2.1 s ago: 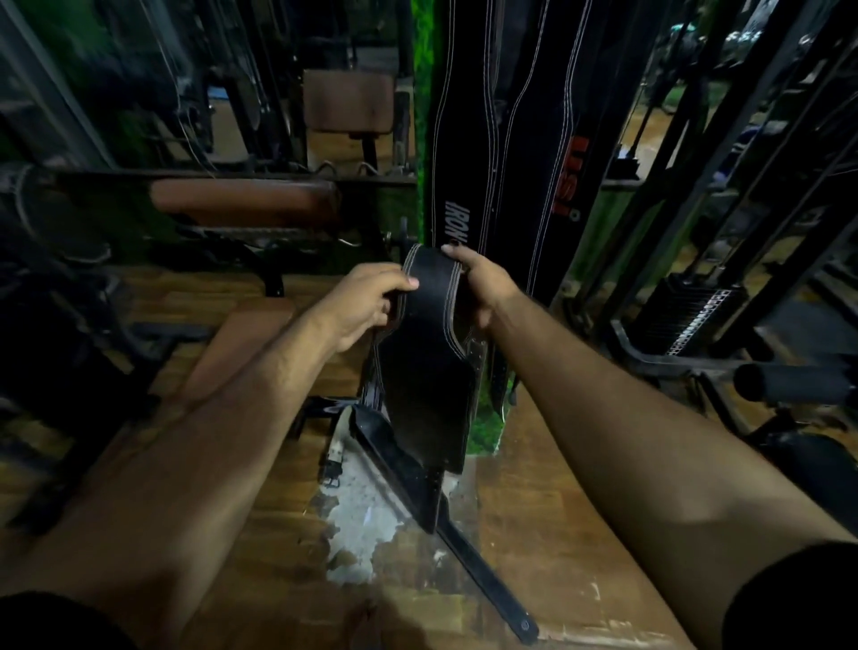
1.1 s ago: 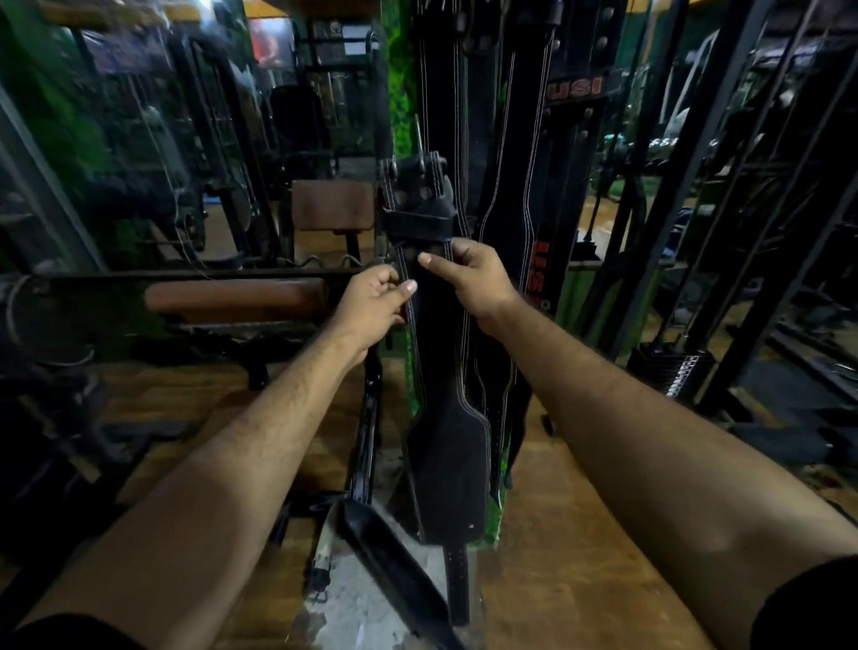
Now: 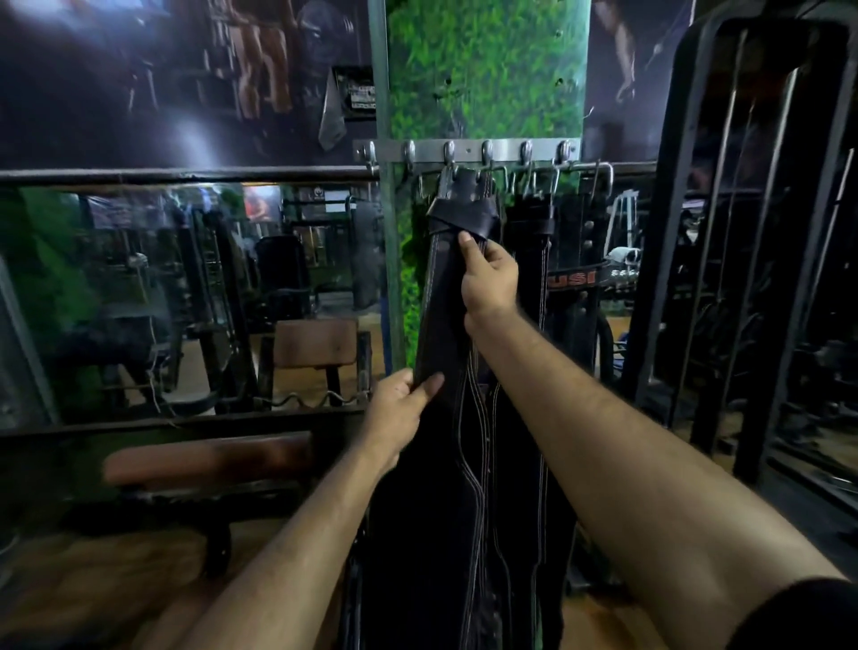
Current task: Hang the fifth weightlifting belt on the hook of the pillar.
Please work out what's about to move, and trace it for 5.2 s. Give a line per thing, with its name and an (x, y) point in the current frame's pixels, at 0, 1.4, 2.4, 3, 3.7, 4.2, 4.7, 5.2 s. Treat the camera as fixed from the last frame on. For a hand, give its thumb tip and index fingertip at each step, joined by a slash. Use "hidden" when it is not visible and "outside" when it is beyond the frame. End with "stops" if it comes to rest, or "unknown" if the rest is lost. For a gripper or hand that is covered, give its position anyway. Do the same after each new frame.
black leather weightlifting belt: (429, 509) (455, 570) (450, 537) (456, 576) (451, 610) (402, 564) (392, 504) (381, 460)
left hand: (442, 369)/(424, 396) (457, 381)/(435, 379) (392, 277)/(400, 286) (416, 308)/(418, 312) (416, 349)/(423, 345) (371, 344)/(364, 334) (355, 216)/(369, 231) (351, 173)/(359, 197)
right hand: (459, 240)/(457, 251) (451, 303)/(446, 310) (435, 492)/(441, 483) (444, 516)/(448, 501) (446, 310)/(450, 337) (394, 308)/(399, 332) (385, 229)/(392, 229) (374, 189)/(379, 196)

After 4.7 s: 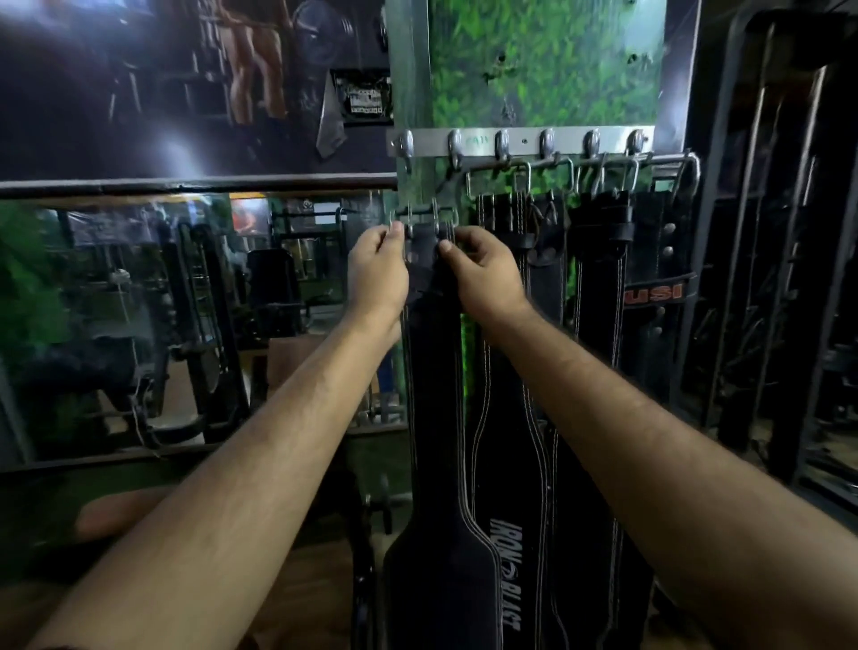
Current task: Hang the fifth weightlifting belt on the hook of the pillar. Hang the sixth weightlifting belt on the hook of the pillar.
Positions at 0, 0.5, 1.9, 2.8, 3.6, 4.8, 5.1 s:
black leather weightlifting belt: (440, 576) (415, 513) (435, 517) (408, 572) (434, 583) stops
left hand: (395, 222)/(412, 242) (383, 171)/(393, 200) (439, 464)/(431, 464) outside outside outside outside
right hand: (435, 239)/(438, 239) (413, 191)/(416, 200) (434, 490)/(436, 483) outside outside outside outside

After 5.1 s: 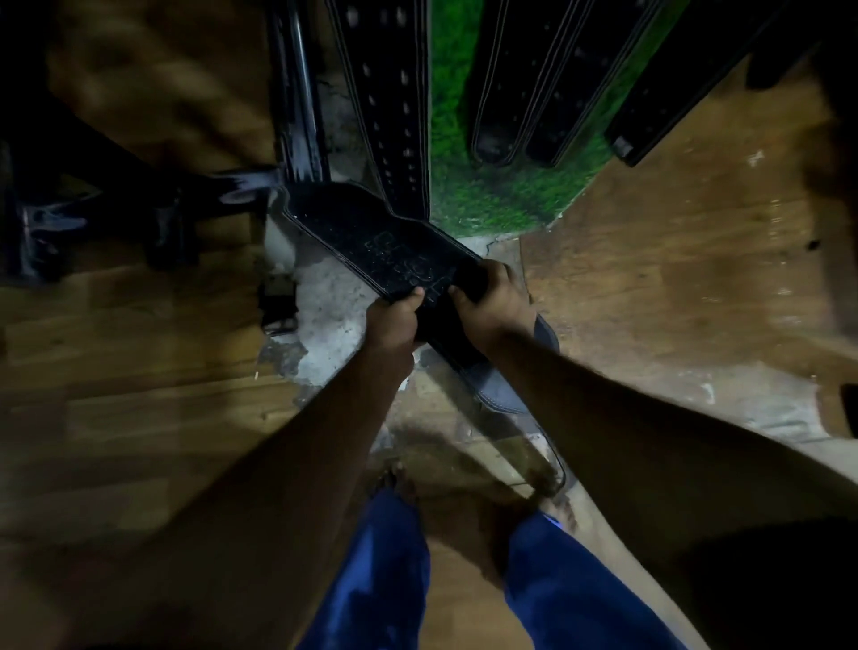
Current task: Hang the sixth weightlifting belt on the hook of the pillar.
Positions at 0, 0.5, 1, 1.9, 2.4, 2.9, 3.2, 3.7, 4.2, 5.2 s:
black USI Universal weightlifting belt: (418, 275) outside hidden hidden hidden hidden hidden hidden hidden hidden
left hand: (424, 292)/(421, 296) (424, 409)/(442, 397) unknown
right hand: (452, 287)/(482, 269) (498, 306)/(562, 324) unknown

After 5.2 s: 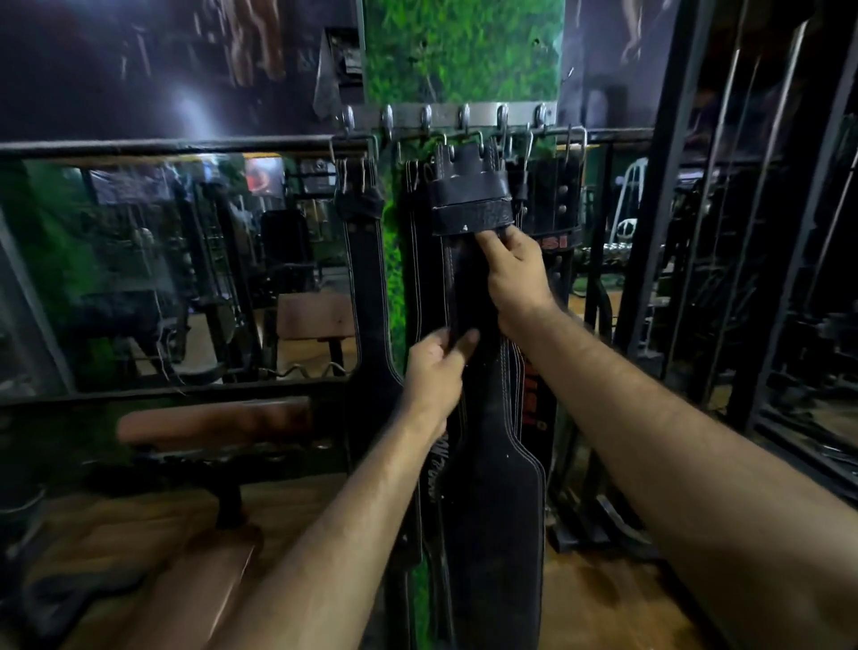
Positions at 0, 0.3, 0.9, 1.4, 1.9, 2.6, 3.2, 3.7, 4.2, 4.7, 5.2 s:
black USI Universal weightlifting belt: (491, 503) (461, 485) (424, 483) (430, 482) (443, 493) (434, 498) (450, 487) (444, 515) (427, 466) (413, 397) (412, 403)
left hand: (475, 331)/(482, 327) (467, 388)/(466, 393) (448, 331)/(449, 325) (436, 404)/(446, 387) (416, 250)/(427, 249) (405, 258)/(407, 268) (406, 279)/(413, 287) (418, 268)/(408, 244) (395, 181)/(391, 196) (380, 128)/(380, 145) (379, 157)/(383, 176)
right hand: (471, 230)/(466, 238) (479, 211)/(474, 220) (466, 204)/(461, 210) (460, 232)/(455, 238) (424, 284)/(424, 288) (404, 350)/(405, 340) (448, 321)/(449, 324) (442, 222)/(441, 229) (423, 199)/(419, 196) (401, 139)/(409, 152) (402, 178)/(421, 165)

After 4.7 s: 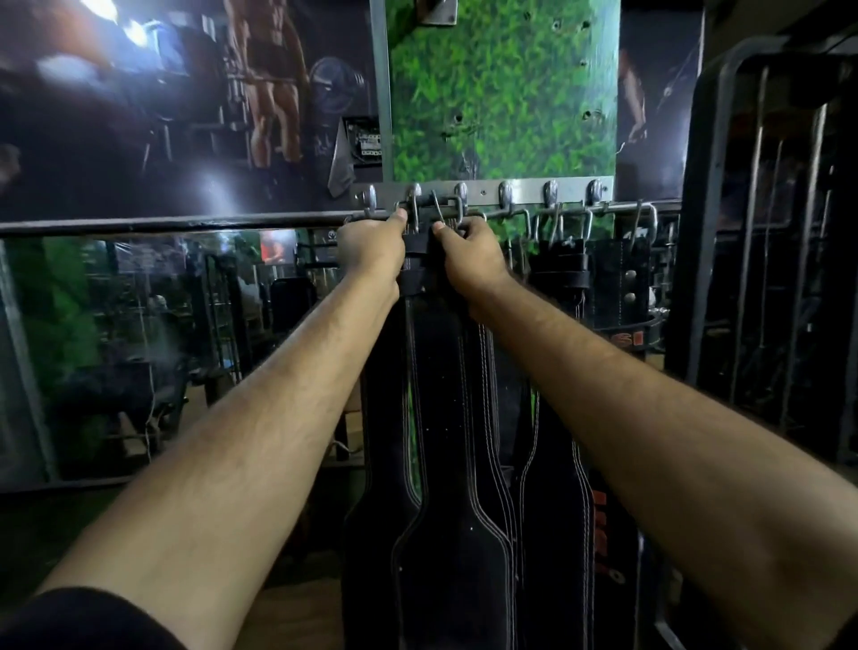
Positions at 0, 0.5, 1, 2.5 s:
black USI Universal weightlifting belt: (452, 563) (451, 576) (458, 623) (448, 590)
left hand: (408, 208)/(407, 227) (405, 240)/(409, 262) (437, 371)/(441, 369) outside
right hand: (433, 219)/(441, 234) (434, 265)/(456, 248) (436, 399)/(438, 407) outside

